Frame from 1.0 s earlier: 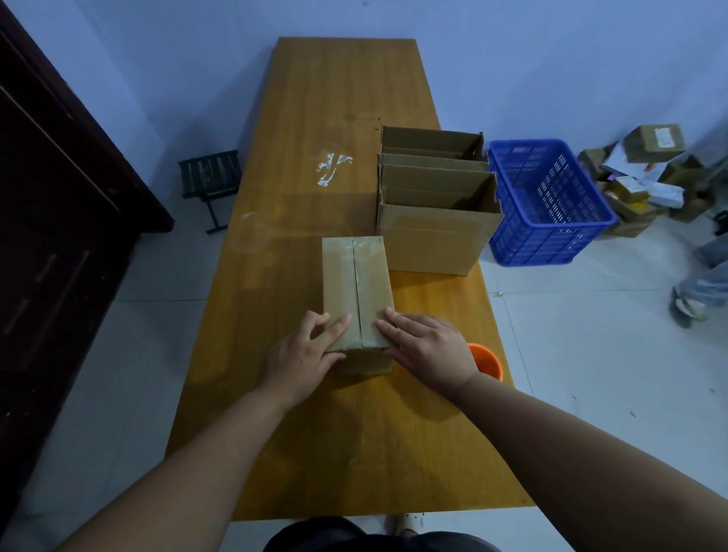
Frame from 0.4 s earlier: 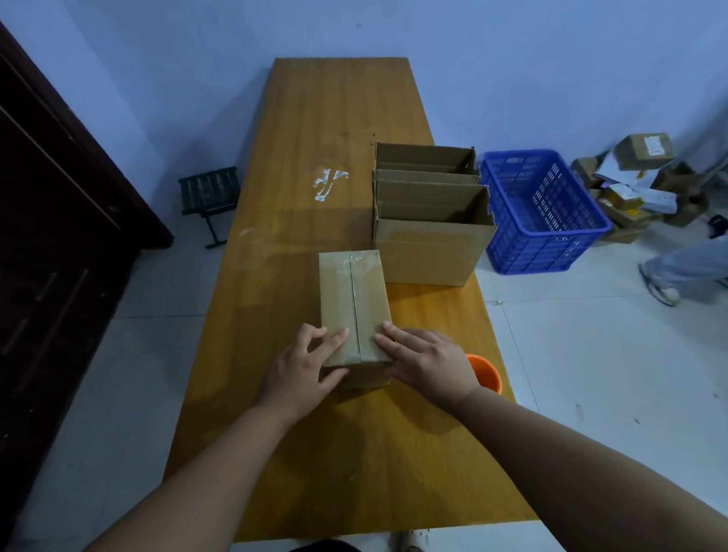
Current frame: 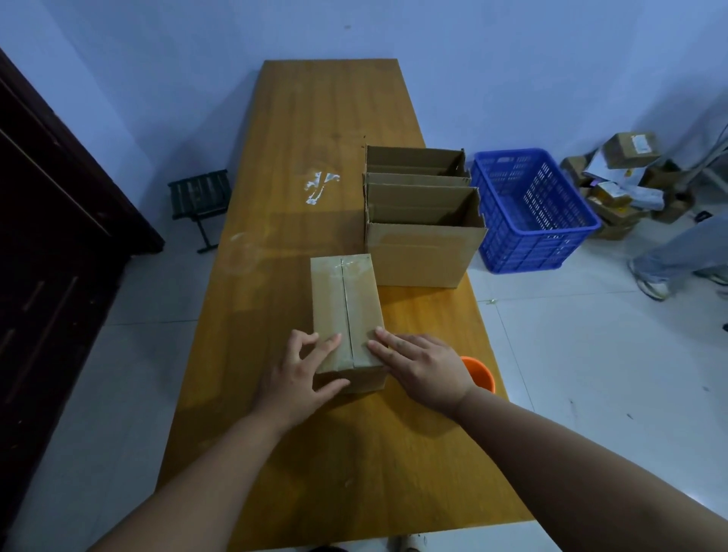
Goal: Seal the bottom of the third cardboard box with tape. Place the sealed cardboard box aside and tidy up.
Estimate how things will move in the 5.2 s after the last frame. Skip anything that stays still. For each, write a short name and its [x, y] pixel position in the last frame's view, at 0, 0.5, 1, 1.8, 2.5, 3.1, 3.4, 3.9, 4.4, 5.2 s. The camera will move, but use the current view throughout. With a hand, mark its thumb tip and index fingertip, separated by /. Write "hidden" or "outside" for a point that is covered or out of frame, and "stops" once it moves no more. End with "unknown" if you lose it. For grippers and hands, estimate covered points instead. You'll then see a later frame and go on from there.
brown cardboard box with taped bottom: [347, 321] [348, 322] [341, 323] [256, 351] [271, 275] [289, 242] [325, 256] [366, 256] [417, 266] [425, 278]
left hand: [345, 377]/[337, 328] [344, 387]/[339, 339] [327, 350]/[316, 313] [277, 332]/[205, 335] [258, 337]/[258, 290] [267, 348]/[276, 294] [289, 347]/[302, 299] [261, 240]/[273, 278] [376, 264]/[320, 229] [348, 257]/[345, 257]
right hand: [386, 366]/[372, 343] [389, 374]/[372, 341] [351, 342]/[371, 306] [261, 402]/[273, 326] [368, 234]/[344, 249] [382, 238]/[359, 242] [402, 261]/[400, 262] [397, 263]/[390, 224] [450, 278]/[436, 233] [502, 245]/[487, 255]

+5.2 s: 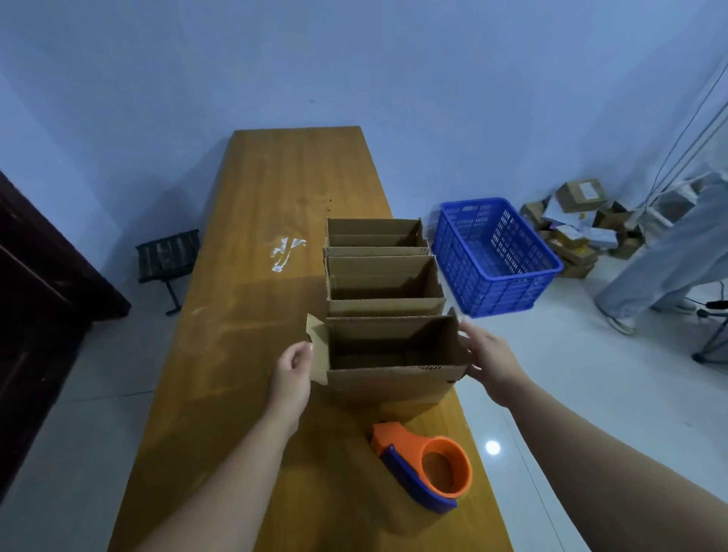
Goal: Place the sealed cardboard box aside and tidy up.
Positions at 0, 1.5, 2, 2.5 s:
brown cardboard box with taped bottom: [389, 357] hidden hidden [298, 346]
open brown cardboard box: [383, 287] hidden hidden [278, 249]
open brown cardboard box: [375, 237] hidden hidden [284, 229]

